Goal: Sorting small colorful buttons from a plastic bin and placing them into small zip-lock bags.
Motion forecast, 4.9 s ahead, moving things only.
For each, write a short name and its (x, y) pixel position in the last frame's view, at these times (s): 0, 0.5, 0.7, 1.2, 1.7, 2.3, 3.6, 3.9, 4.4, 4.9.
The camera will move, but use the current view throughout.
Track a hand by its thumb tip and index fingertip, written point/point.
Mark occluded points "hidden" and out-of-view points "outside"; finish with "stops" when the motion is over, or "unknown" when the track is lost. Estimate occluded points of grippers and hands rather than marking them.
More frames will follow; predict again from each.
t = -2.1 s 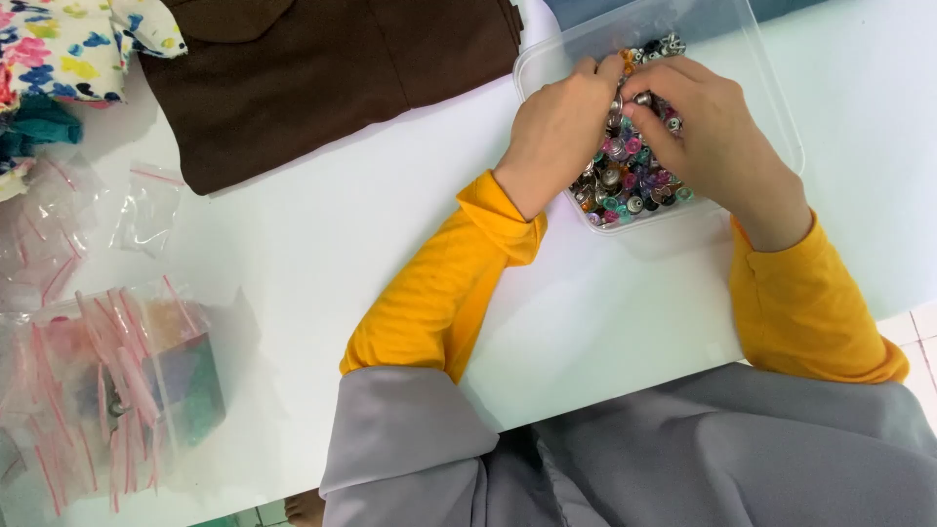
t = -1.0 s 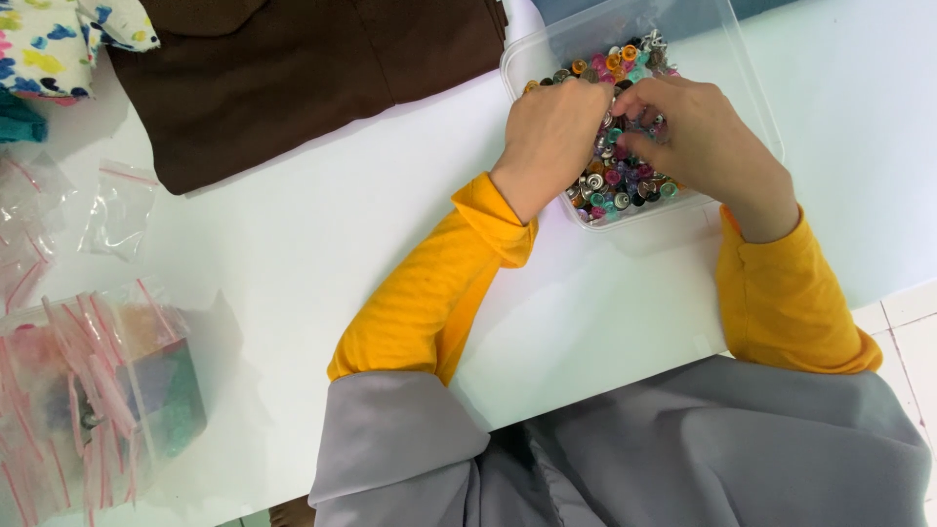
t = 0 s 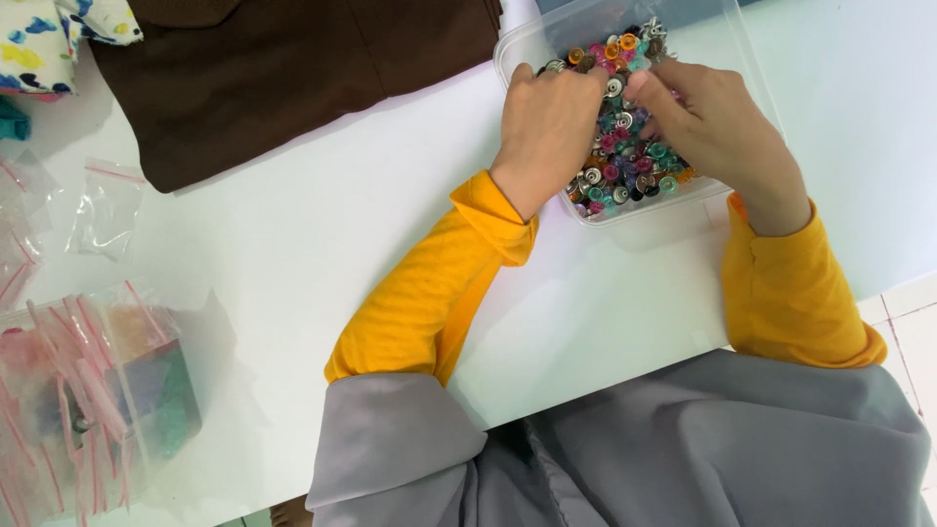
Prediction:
pink button: hidden hidden hidden hidden hidden hidden hidden (633, 91) (448, 146) (375, 177)
pink button: hidden hidden hidden hidden hidden hidden hidden (717, 32) (540, 135) (428, 201)
left hand: (565, 100)/(588, 104) (625, 150)/(587, 148) (608, 150)/(580, 140) (625, 156)/(568, 151) (610, 119)/(595, 75) (556, 107)/(586, 98) (595, 118)/(596, 154) (621, 105)/(635, 92) (446, 148)/(451, 148) (385, 180)/(370, 177)
right hand: (630, 77)/(657, 123) (666, 38)/(649, 121) (618, 95)/(619, 174) (636, 73)/(633, 159) (667, 39)/(642, 58) (634, 131)/(615, 100) (637, 68)/(649, 68) (711, 29)/(718, 25) (491, 357)/(482, 364) (426, 203)/(418, 193)

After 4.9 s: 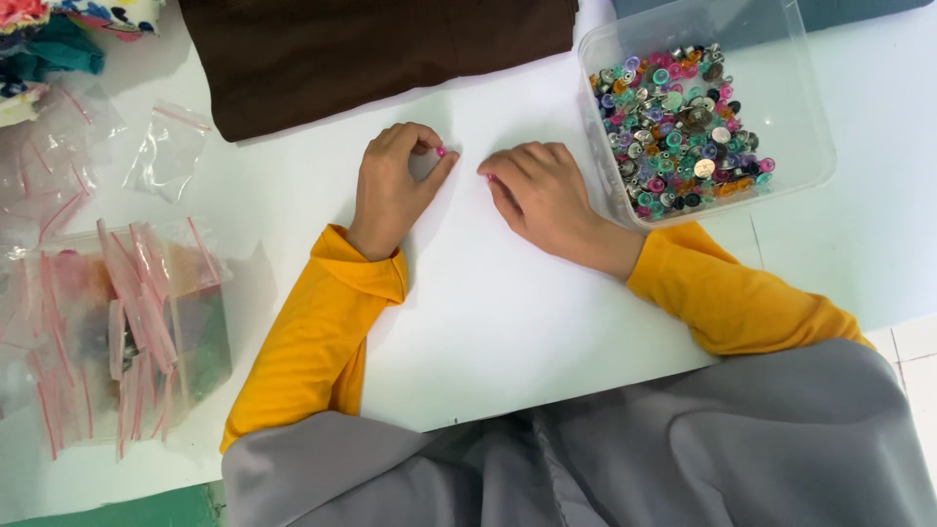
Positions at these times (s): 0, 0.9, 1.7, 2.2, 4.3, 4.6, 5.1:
pink button: (441, 151) (459, 159) stops
pink button: (490, 179) (483, 150) (481, 147) (481, 147) (481, 147) (481, 147) hidden
pink button: hidden hidden hidden hidden (510, 126) (377, 179) (380, 178)
pink button: hidden hidden hidden hidden hidden (594, 235) (407, 180)
left hand: (451, 154)/(439, 149) (462, 167)/(453, 160) (485, 179)/(477, 157) (682, 70)/(690, 63) (524, 129)/(520, 126) (386, 185)/(380, 179) (374, 197)/(378, 158)
right hand: (487, 180)/(481, 170) (487, 154)/(479, 141) (488, 290)/(489, 301) (719, 73)/(694, 68) outside/(791, 24) (573, 226)/(587, 249) (398, 187)/(406, 179)

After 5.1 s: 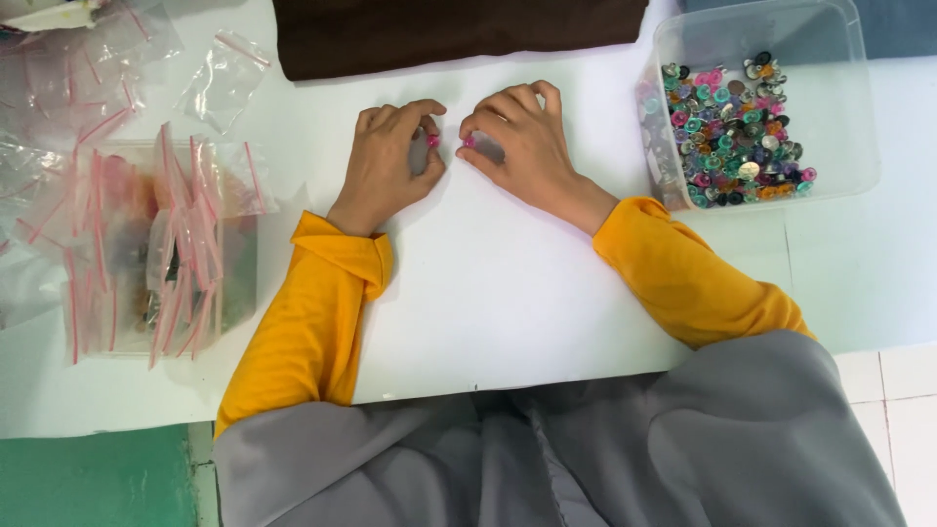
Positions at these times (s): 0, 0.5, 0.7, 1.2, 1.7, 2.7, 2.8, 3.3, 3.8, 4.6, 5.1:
left hand: (431, 154)/(443, 115) (434, 149)/(448, 109) (433, 152)/(450, 117) (442, 153)/(449, 121) (444, 148)/(446, 123) (477, 145)/(473, 134) (474, 143)/(471, 135) (474, 148)/(463, 106) (648, 150)/(661, 100) (682, 91)/(684, 100) (697, 101)/(718, 86)
right hand: (456, 148)/(467, 140) (461, 140)/(462, 134) (476, 141)/(474, 133) (510, 143)/(506, 114) (555, 134)/(548, 117) (513, 137)/(519, 130) (514, 136)/(520, 129) (519, 138)/(528, 102) (693, 183)/(684, 186) (726, 112)/(728, 110) (754, 98)/(745, 95)

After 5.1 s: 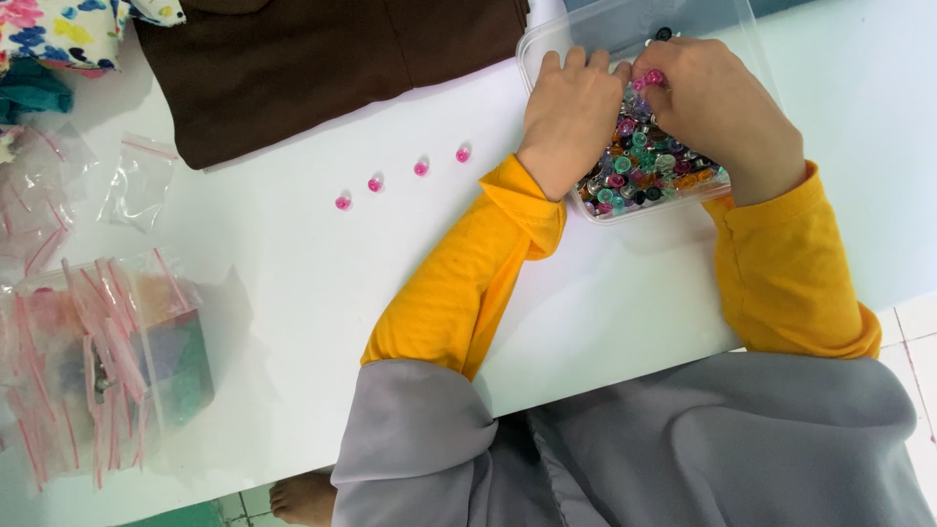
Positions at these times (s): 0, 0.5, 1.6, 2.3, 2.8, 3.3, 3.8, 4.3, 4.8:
clear plastic bin of buttons: (654, 102) (654, 102) (654, 102) (654, 102) (694, 101) (724, 94) stops
pink button: hidden (635, 51) (439, 212) (432, 185) (430, 179) (428, 173) (431, 172) (437, 170) (430, 172)
pink button: (654, 78) (650, 53) hidden (463, 164) (502, 142) (478, 159) (475, 156) (489, 141) (488, 141)
left hand: (601, 95)/(619, 75) (624, 63)/(634, 40) (445, 217)/(440, 213) (427, 195)/(424, 187) (421, 192)/(416, 181) (416, 187)/(419, 174) (417, 187)/(423, 168) (425, 184)/(429, 163) (426, 187)/(423, 159)
right hand: (652, 83)/(645, 81) (641, 63)/(640, 38) (460, 243)/(455, 236) (453, 174)/(442, 152) (494, 155)/(487, 126) (465, 167)/(457, 141) (459, 165)/(454, 160) (476, 154)/(470, 146) (480, 161)/(470, 144)

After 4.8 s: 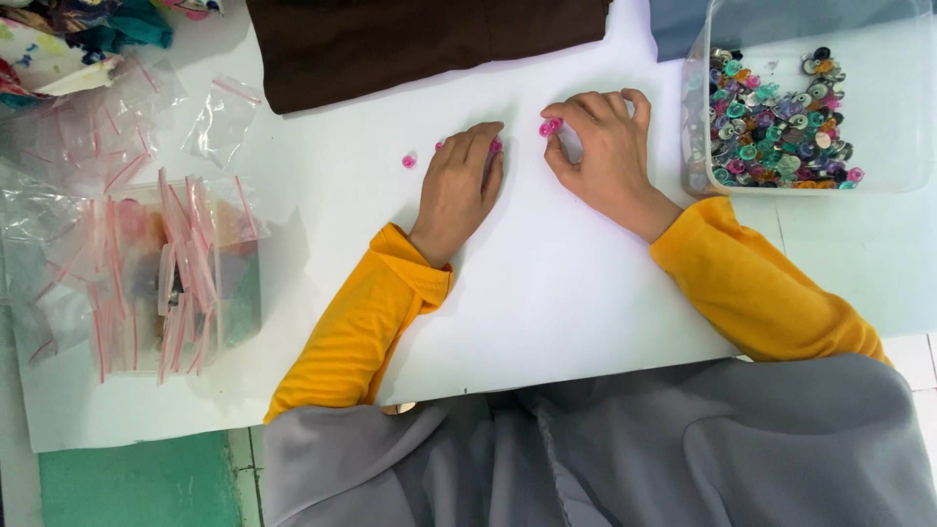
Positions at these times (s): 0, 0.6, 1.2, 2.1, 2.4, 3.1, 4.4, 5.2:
left hand: (496, 154)/(499, 126) (561, 170)/(573, 149) (705, 107)/(727, 103) (695, 106)/(743, 86) (719, 109)/(739, 120) (708, 115)/(719, 130) (754, 98)/(733, 116) (818, 78)/(789, 85)
right hand: (552, 135)/(545, 118) (607, 217)/(574, 217) (790, 148)/(784, 95) (815, 106)/(808, 65) (780, 141)/(783, 115) (772, 146)/(769, 121) (778, 155)/(775, 144) (826, 80)/(839, 73)

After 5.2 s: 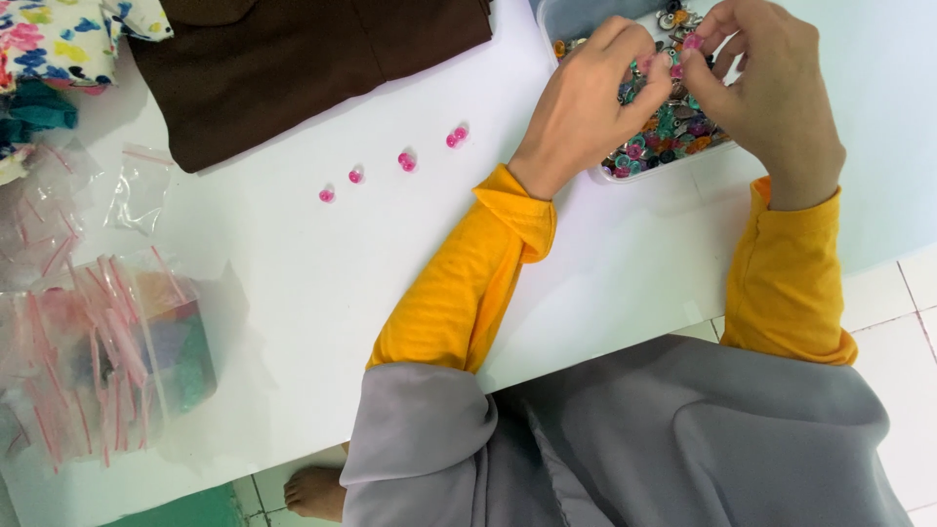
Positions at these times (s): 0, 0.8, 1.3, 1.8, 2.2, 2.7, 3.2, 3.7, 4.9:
pink button: (646, 66) (316, 218) (309, 207) (303, 197) (310, 195) (315, 181) (311, 185) (316, 196) (320, 195)
pink button: (691, 44) (417, 242) (346, 188) (347, 187) (351, 189) (361, 183) stops
left hand: (662, 62)/(641, 71) (321, 220)/(312, 218) (301, 212)/(300, 207) (325, 204)/(298, 174) (318, 197)/(311, 185) (325, 190)/(316, 173) (321, 198)/(312, 176) (325, 204)/(319, 190) (327, 204)/(321, 186)
right hand: (692, 53)/(700, 44) (423, 236)/(411, 236) (352, 182)/(342, 183) (341, 193)/(332, 174) (338, 182)/(334, 178) (346, 181)/(349, 174) (373, 187)/(342, 179) (354, 181)/(342, 176) (350, 192)/(353, 177)

